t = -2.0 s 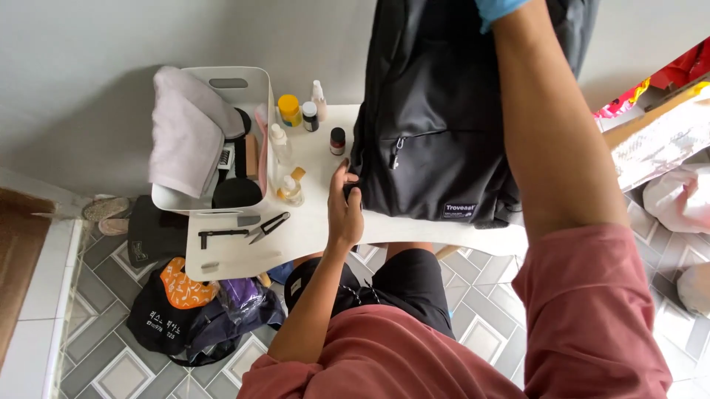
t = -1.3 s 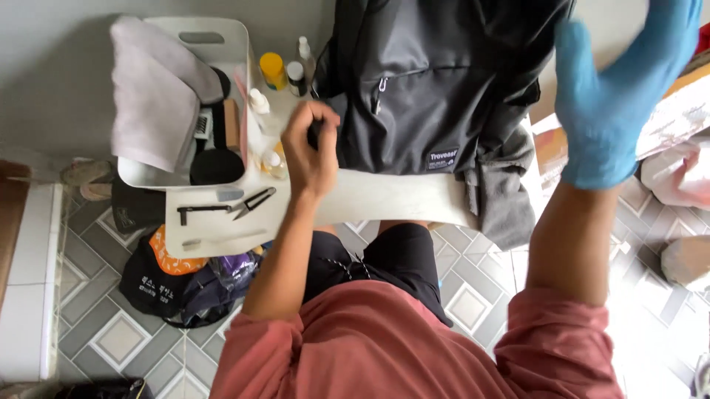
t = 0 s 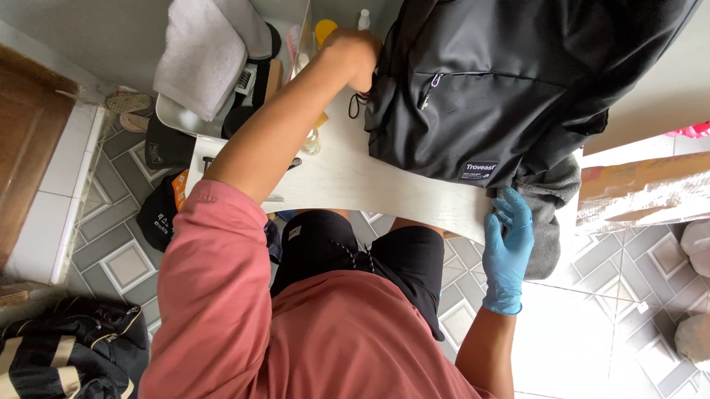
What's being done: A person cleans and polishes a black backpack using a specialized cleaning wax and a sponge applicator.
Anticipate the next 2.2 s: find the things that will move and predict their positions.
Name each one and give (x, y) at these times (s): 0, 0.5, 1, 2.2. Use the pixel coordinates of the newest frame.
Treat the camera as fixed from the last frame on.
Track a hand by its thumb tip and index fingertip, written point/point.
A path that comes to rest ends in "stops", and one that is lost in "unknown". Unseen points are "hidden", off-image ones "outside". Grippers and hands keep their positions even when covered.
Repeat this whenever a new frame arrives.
black Troveast backpack: (508, 64) (508, 64) (508, 64) (489, 86)
left hand: (360, 75)/(365, 69) (325, 71)/(333, 69) (316, 65)/(324, 70) (398, 166)/(401, 140)
right hand: (493, 216)/(506, 192) (484, 215)/(495, 194) (482, 215)/(491, 195) (540, 140)/(551, 127)

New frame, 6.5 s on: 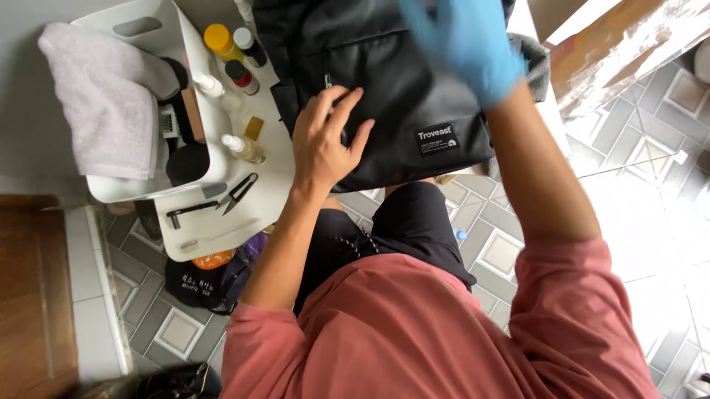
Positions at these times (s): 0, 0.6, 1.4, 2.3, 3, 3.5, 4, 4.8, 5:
left hand: (372, 117)/(360, 92) (358, 155)/(327, 124) (356, 164)/(320, 120) (353, 165)/(319, 125) (349, 162)/(319, 126) stops
right hand: (413, 20)/(411, 30) (414, 140)/(431, 88) (424, 127)/(432, 91) (361, 121)/(369, 68) (445, 95)/(463, 50) (398, 115)/(411, 69) (397, 116)/(411, 70) (403, 114)/(411, 69) (410, 93)/(385, 62)

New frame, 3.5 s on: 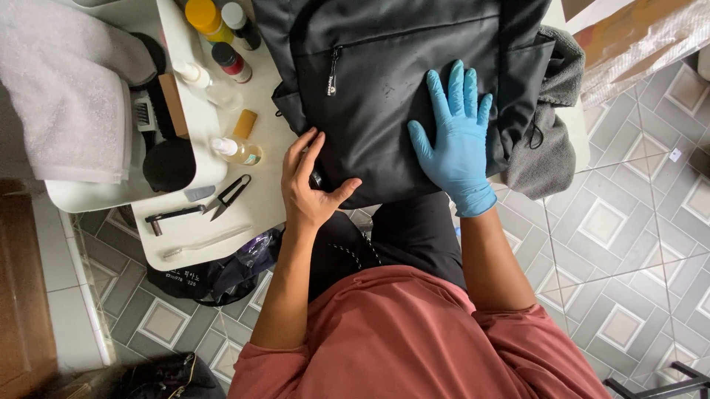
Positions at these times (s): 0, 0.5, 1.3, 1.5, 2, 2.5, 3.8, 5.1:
round black wax tin: (316, 180) (314, 182) (313, 182) (314, 183) (312, 183) hidden (299, 182) (299, 182)
dark gray cloth: (550, 127) (550, 127) (550, 127) (550, 127) (550, 127) (550, 127) (567, 120) (595, 172)
left hand: (359, 179)/(323, 135) (357, 180)/(321, 137) (356, 181)/(321, 138) (357, 180)/(321, 139) (332, 174)/(311, 142) (314, 171)/(314, 139) (406, 73)/(408, 30) (393, 67)/(397, 24)
right hand: (412, 124)/(432, 73) (412, 125)/(431, 74) (419, 124)/(433, 73) (439, 112)/(409, 69) (432, 92)/(369, 76) (576, 119)/(572, 81) (600, 85)/(600, 86) (619, 147)/(621, 147)

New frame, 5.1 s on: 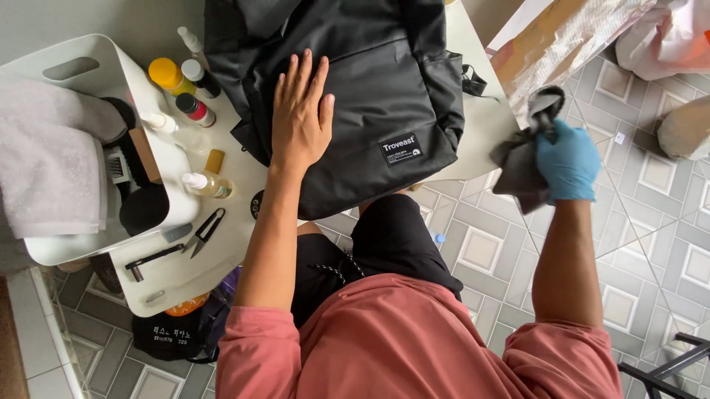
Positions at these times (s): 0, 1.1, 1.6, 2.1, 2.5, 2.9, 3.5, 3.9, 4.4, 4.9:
dark gray cloth: (529, 155) (503, 158) (338, 203) (350, 229) (507, 139) (493, 134) (486, 144) (487, 144) (497, 136) (497, 136)
left hand: (329, 92)/(326, 57) (383, 87)/(377, 48) unknown
right hand: (541, 131)/(544, 130) (511, 163)/(513, 152) (337, 229)/(331, 211) (383, 236)/(376, 234) (518, 141)/(547, 108) (477, 143)/(485, 118) (491, 140)/(491, 119) (489, 140)/(492, 118) (456, 144)/(457, 119) (431, 150)/(437, 122)

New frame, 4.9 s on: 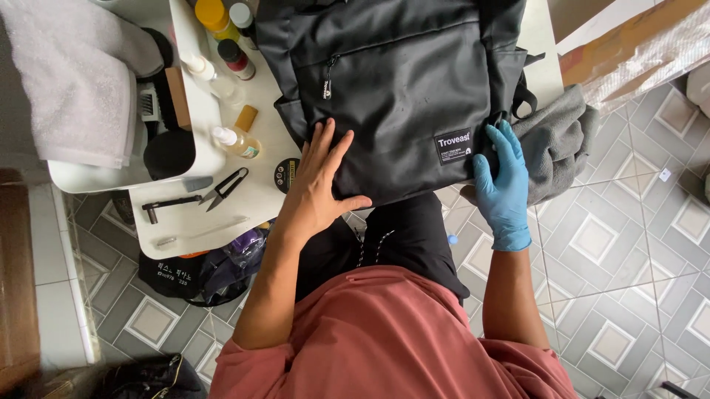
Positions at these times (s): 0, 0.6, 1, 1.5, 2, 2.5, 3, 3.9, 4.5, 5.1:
left hand: (374, 201)/(347, 129) (338, 21)/outside (356, 36)/outside (405, 169)/(362, 106) (398, 169)/(356, 112) (391, 176)/(332, 120) (389, 173)/(321, 122) (353, 138)/(302, 96) (381, 150)/(357, 107) (385, 165)/(355, 111)
right hand: (476, 154)/(489, 125) (483, 157)/(489, 133) (476, 163)/(496, 131) (446, 148)/(478, 107) (426, 139)/(443, 101) (431, 139)/(453, 101) stops

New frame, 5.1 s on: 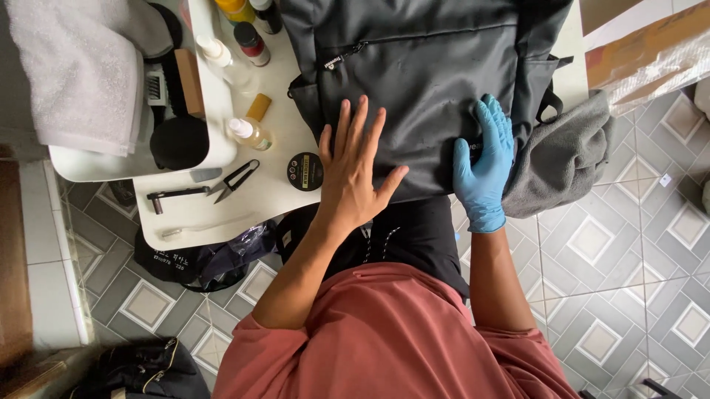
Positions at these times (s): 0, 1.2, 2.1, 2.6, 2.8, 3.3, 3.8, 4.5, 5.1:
left hand: (407, 166)/(379, 107) (417, 188)/(366, 111) stops
right hand: (458, 138)/(479, 102) (455, 139)/(477, 102) (457, 137)/(476, 102) (458, 138)/(477, 101) (462, 137)/(482, 101) (474, 144)/(485, 113) (472, 138)/(488, 109) (465, 137)/(473, 110) (467, 140)/(473, 112)

